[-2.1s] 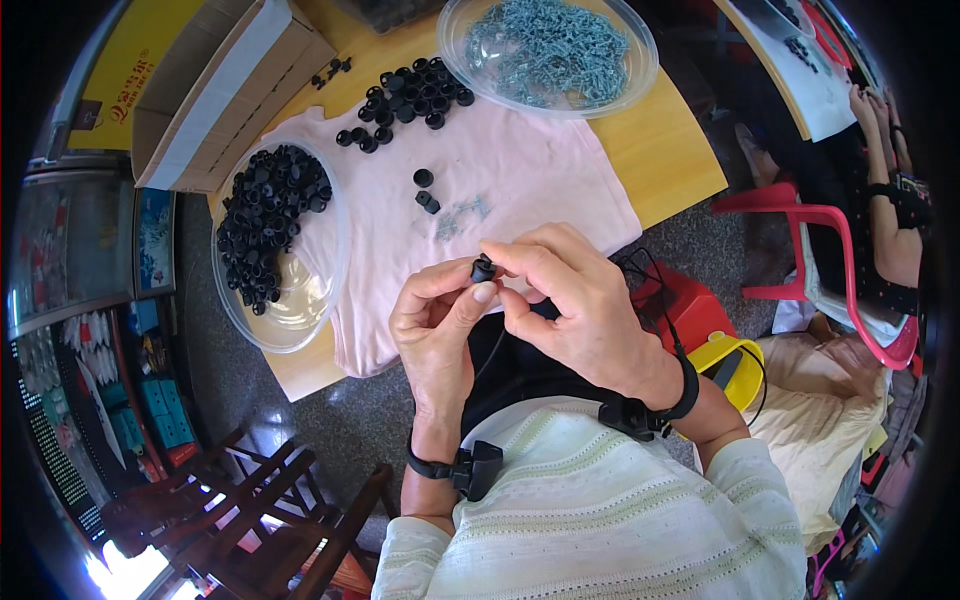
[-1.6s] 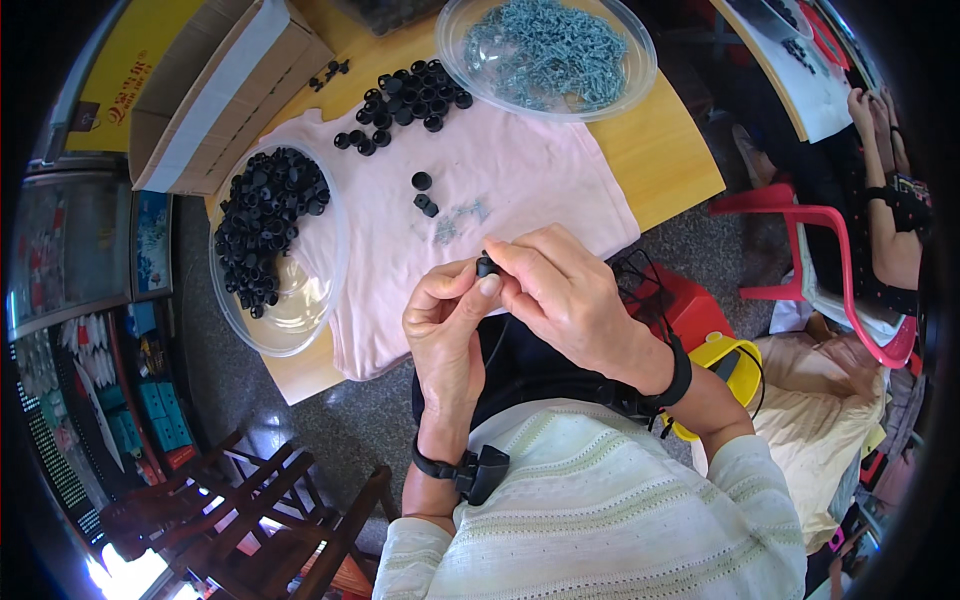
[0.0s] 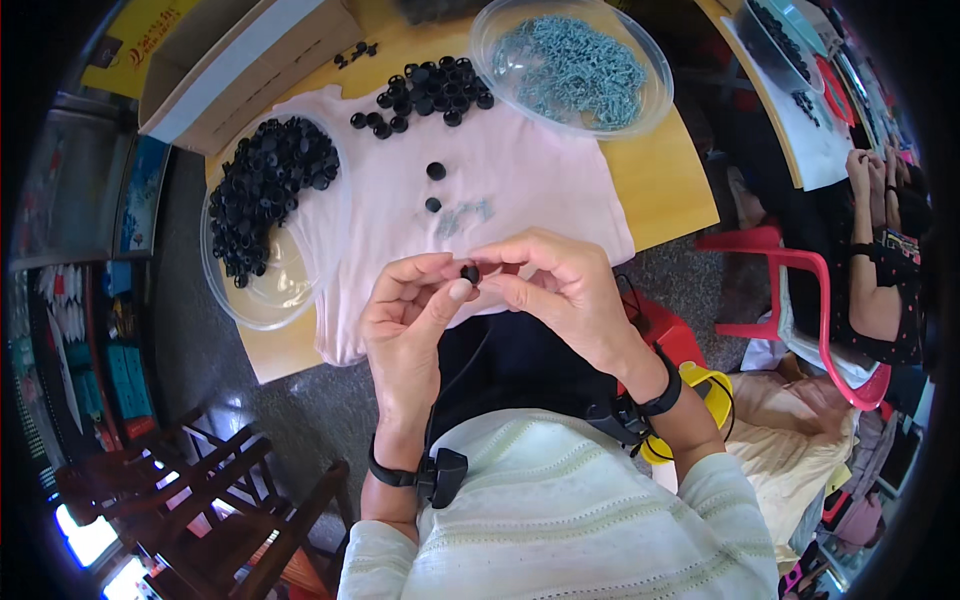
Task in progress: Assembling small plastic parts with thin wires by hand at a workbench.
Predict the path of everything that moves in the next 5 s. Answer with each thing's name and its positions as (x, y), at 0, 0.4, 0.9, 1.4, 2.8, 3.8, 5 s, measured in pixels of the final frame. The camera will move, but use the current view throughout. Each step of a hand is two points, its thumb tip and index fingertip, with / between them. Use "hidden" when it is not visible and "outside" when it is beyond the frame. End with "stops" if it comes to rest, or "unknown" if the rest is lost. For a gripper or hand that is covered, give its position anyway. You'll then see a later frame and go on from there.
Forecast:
small black plastic plug: (470, 274) (487, 275) (507, 241) (510, 253) (500, 272) (521, 235) (517, 278)
round black plastic cap: (437, 171) (437, 171) (437, 171) (437, 171) (437, 171) (456, 197) (478, 284)
thin wire spring: hidden hidden hidden hidden hidden (504, 238) (499, 280)
left hand: (461, 284)/(441, 253) (463, 285)/(458, 263) (414, 235)/(415, 219) (408, 237)/(407, 225) (477, 286)/(481, 272) (458, 216)/(445, 188) (473, 301)/(464, 265)
right hand: (495, 281)/(482, 253) (501, 290)/(494, 265) (528, 242)/(502, 232) (532, 257)/(507, 245) (514, 284)/(497, 260) (536, 249)/(522, 226) (533, 292)/(518, 265)

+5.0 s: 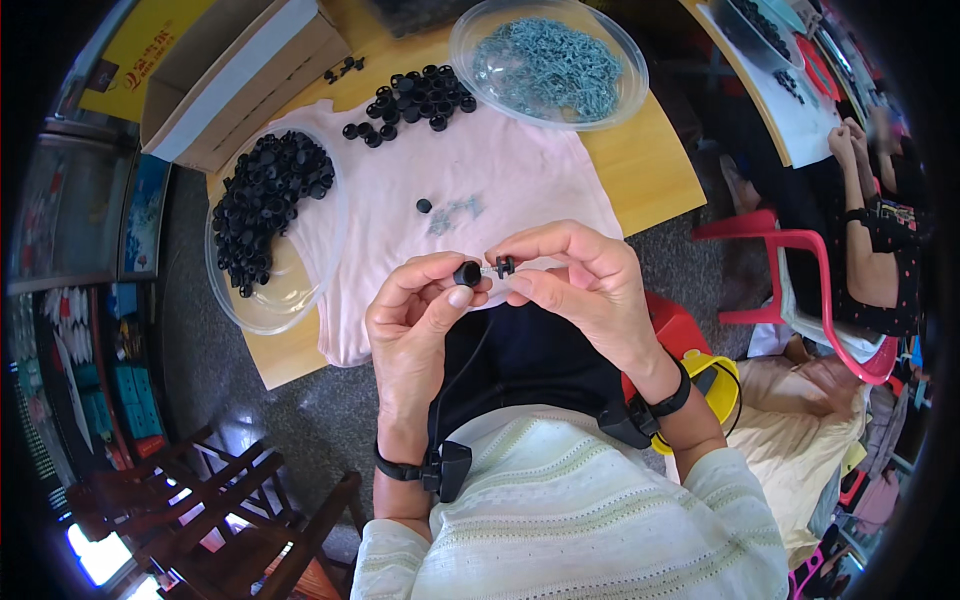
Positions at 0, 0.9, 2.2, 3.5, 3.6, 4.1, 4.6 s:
small black plastic plug: (506, 267) (482, 274) (487, 269) (485, 267) (484, 268) (490, 264) (492, 259)
round black plastic cap: (468, 274) (455, 278) (464, 268) (476, 267) (476, 269) (481, 265) (484, 259)
thin wire spring: (489, 270) (470, 276) hidden hidden hidden hidden hidden
left hand: (466, 293)/(456, 259) (445, 294)/(436, 263) (457, 289)/(444, 257) (468, 291)/(454, 261) (468, 292)/(454, 261) (477, 290)/(465, 257) (479, 279)/(468, 257)
right hand: (522, 280)/(507, 255) (498, 292)/(508, 264) (504, 285)/(500, 253) (507, 282)/(503, 249) (506, 283)/(502, 252) (508, 276)/(502, 247) (504, 275)/(495, 235)

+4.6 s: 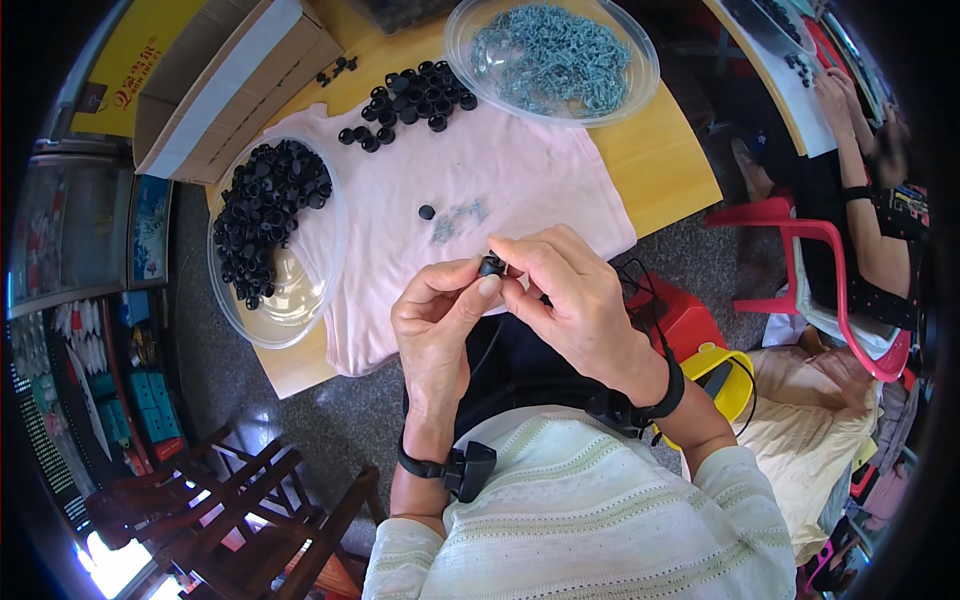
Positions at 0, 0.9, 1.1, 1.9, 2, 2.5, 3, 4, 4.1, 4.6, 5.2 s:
small black plastic plug: (426, 213) (431, 215) (439, 226) (474, 275) (485, 281) (485, 283) (499, 270) (508, 235) (507, 232) (507, 233) (516, 235)
left hand: (487, 286)/(475, 265) (424, 229)/(423, 203) (436, 225)/(437, 198) (457, 283)/(454, 256) (463, 286)/(466, 263) (468, 289)/(468, 270) (463, 269)/(456, 255) (446, 223)/(435, 211) (442, 218)/(431, 203) (429, 208)/(422, 194) (477, 247)/(472, 234)
right hand: (512, 282)/(501, 243) outside outside (506, 289)/(500, 265) (507, 297)/(502, 269) (512, 294)/(506, 271) (513, 285)/(505, 266) (516, 250)/(511, 235) (516, 247)/(512, 234) (515, 248)/(510, 235) (536, 239)/(515, 232)

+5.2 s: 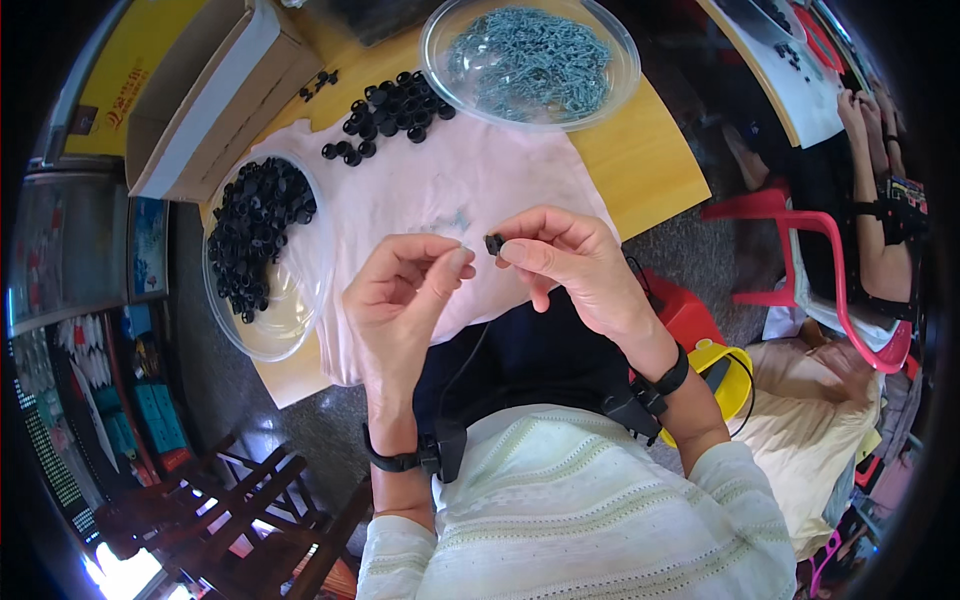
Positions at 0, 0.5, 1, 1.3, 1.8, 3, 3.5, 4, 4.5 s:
small black plastic plug: (494, 244) (485, 275) (483, 287) (474, 286) (478, 271) (507, 255) (501, 308) (486, 304) (455, 319)
round black plastic cap: (366, 148) (366, 148) (366, 148) (366, 148) (366, 148) (449, 271) (462, 309) (453, 306) (433, 320)
thin wire spring: (468, 249) (475, 280) hidden hidden hidden (492, 266) (486, 318) (472, 308) (446, 318)
left hand: (456, 258)/(451, 245) (460, 300)/(461, 285) (463, 306)/(461, 286) (457, 304)/(455, 283) (458, 292)/(458, 274) (452, 284)/(439, 251) (473, 332)/(450, 298) (457, 327)/(440, 293) (422, 332)/(421, 300)
right hand: (513, 248)/(494, 240) (505, 276)/(486, 268) (496, 292)/(487, 280) (493, 298)/(483, 272) (491, 281)/(479, 259) (525, 262)/(504, 245) (518, 314)/(496, 289) (501, 316)/(482, 287) (469, 333)/(464, 306)

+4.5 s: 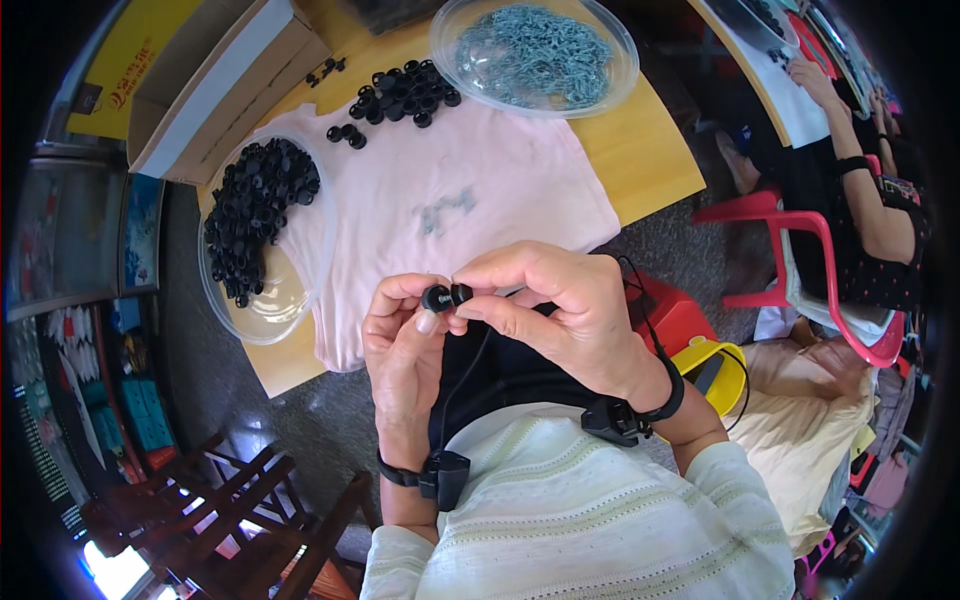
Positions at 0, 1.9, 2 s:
small black plastic plug: (461, 294) (471, 274) (471, 272)
round black plastic cap: (437, 298) (461, 280) (461, 278)
left hand: (425, 311)/(424, 279) (466, 302)/(448, 276) (466, 302)/(449, 276)
right hand: (475, 309)/(471, 281) (492, 283)/(479, 255) (492, 283)/(478, 254)

